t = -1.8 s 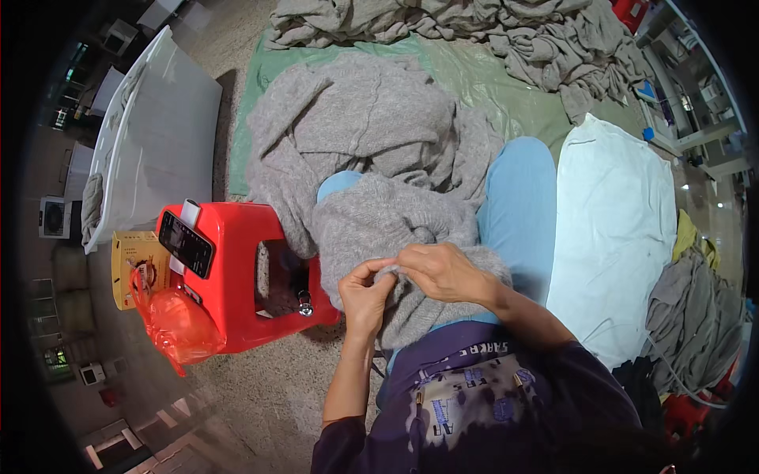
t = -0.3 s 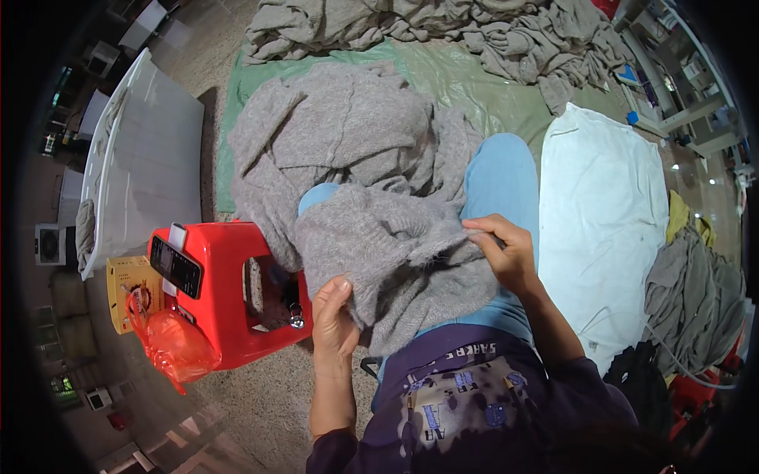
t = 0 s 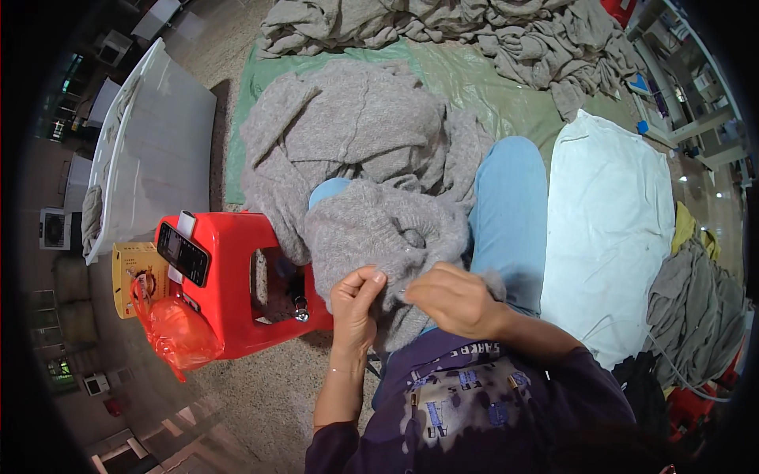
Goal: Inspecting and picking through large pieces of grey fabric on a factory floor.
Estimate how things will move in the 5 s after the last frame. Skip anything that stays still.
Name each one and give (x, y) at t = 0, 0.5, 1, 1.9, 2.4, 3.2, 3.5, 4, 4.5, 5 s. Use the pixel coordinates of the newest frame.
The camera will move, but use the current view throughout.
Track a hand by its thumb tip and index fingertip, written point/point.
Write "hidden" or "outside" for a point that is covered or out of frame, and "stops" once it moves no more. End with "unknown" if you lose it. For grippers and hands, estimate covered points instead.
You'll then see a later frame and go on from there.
grey knit cardigan: (387, 251) (385, 248) (384, 246) (384, 245) (385, 245) (384, 259) (377, 252) (384, 244) (368, 254) (366, 252)
left hand: (378, 276)/(382, 274) (391, 284)/(385, 279) (389, 295)/(387, 292) (389, 300)/(392, 298) (383, 297)/(385, 288) (337, 279)/(341, 283) (357, 269)/(367, 273) (387, 281)/(380, 271) (384, 270)/(378, 262) (392, 281)/(389, 274)
right hand: (424, 297)/(415, 287) (404, 288)/(402, 281) (408, 299)/(412, 293) (409, 297)/(416, 297) (409, 286)/(408, 278) (453, 243)/(449, 234) (408, 260)/(404, 251) (388, 264)/(394, 269) (394, 276)/(399, 274) (405, 286)/(414, 283)

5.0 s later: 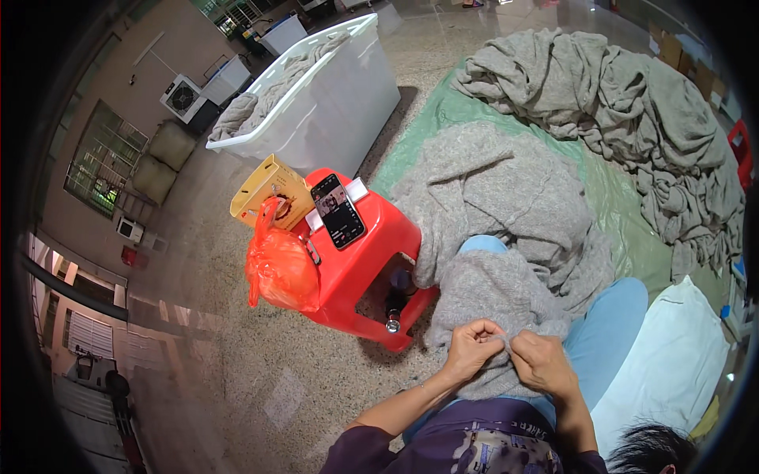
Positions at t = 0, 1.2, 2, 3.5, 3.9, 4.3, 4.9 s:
grey knit cardigan: (498, 310) (510, 327) (513, 313) (515, 309) (521, 313) (518, 324) (674, 299)
left hand: (501, 344)/(503, 337) (485, 315)/(489, 313) (506, 337)/(505, 331) (498, 345)/(501, 341) (510, 348)/(511, 341) (479, 328)/(479, 322) (479, 310)/(481, 303)
right hand: (512, 352)/(521, 354) (566, 355)/(560, 338) (522, 352)/(524, 341) (516, 358)/(523, 359) (518, 352)/(522, 346) (567, 351)/(573, 334) unknown

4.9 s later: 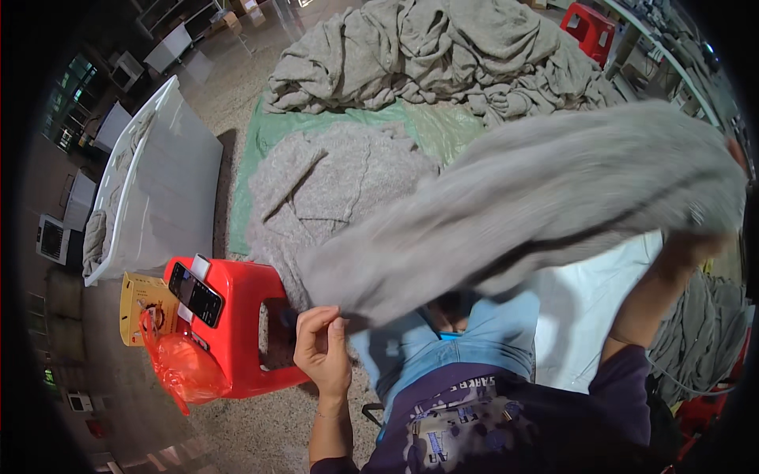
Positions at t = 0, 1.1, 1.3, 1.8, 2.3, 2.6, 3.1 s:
grey knit cardigan: (534, 201) (643, 118) (621, 43) hidden hidden hidden hidden
grey knit cardigan: (338, 180) (338, 180) (338, 180) (338, 180) (338, 195) (343, 200) (348, 216)
left hand: (341, 319)/(338, 313) (372, 297)/(371, 294) (386, 300)/(386, 297) (324, 260)/(305, 249) (294, 226)/(289, 230) (316, 185)/(310, 187) (327, 227)/(319, 217)

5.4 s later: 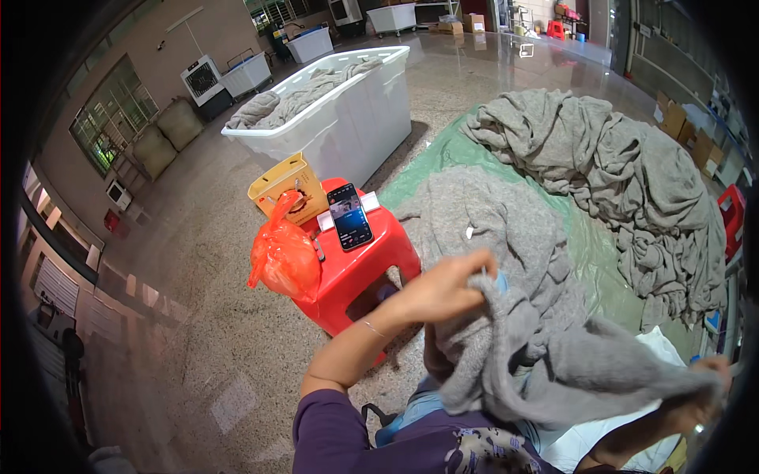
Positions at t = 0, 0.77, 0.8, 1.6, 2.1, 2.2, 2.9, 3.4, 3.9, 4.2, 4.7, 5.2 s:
grey knit cardigan: (546, 350) (492, 341) (492, 341) (489, 342) (491, 352) (495, 350) (506, 338) (503, 338) (488, 340) stops
left hand: (480, 301)/(484, 283) (479, 365)/(486, 357) (480, 366)/(487, 358) (482, 363)/(483, 360) (448, 318)/(456, 314) (451, 320)/(459, 315) (484, 348)/(489, 345) (487, 351)/(488, 348) (483, 366)/(491, 363) (485, 360)/(489, 355) (485, 359)/(488, 359) (479, 358)/(482, 350)
right hand: (676, 375)/(682, 362) (491, 371)/(496, 366) (492, 370)/(498, 367) (486, 375)/(494, 379) (565, 377)/(567, 363) (578, 373)/(582, 363) (503, 370)/(505, 356) (501, 364)/(504, 355) (502, 376)/(503, 369) (502, 364)/(507, 366) (500, 373)/(503, 365) (538, 364)/(536, 352)

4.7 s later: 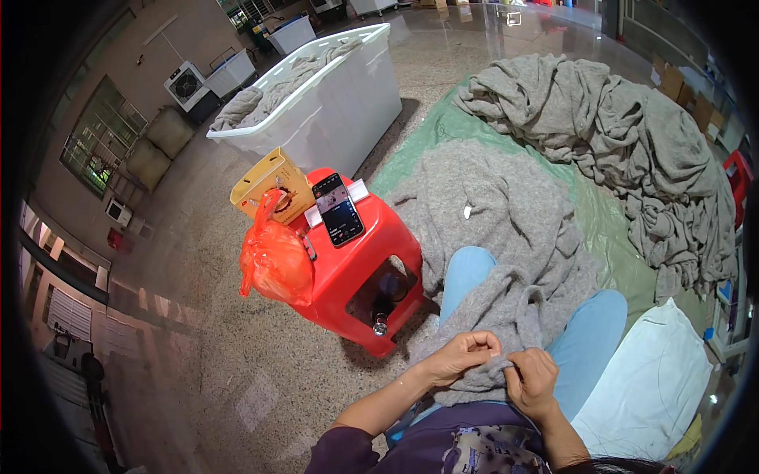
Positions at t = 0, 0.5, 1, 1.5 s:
grey knit cardigan: (498, 329) (500, 334) (513, 336) (511, 335)
right hand: (510, 367)/(512, 360) (550, 355)/(548, 343) (515, 349)/(517, 333) (507, 343)/(510, 340)

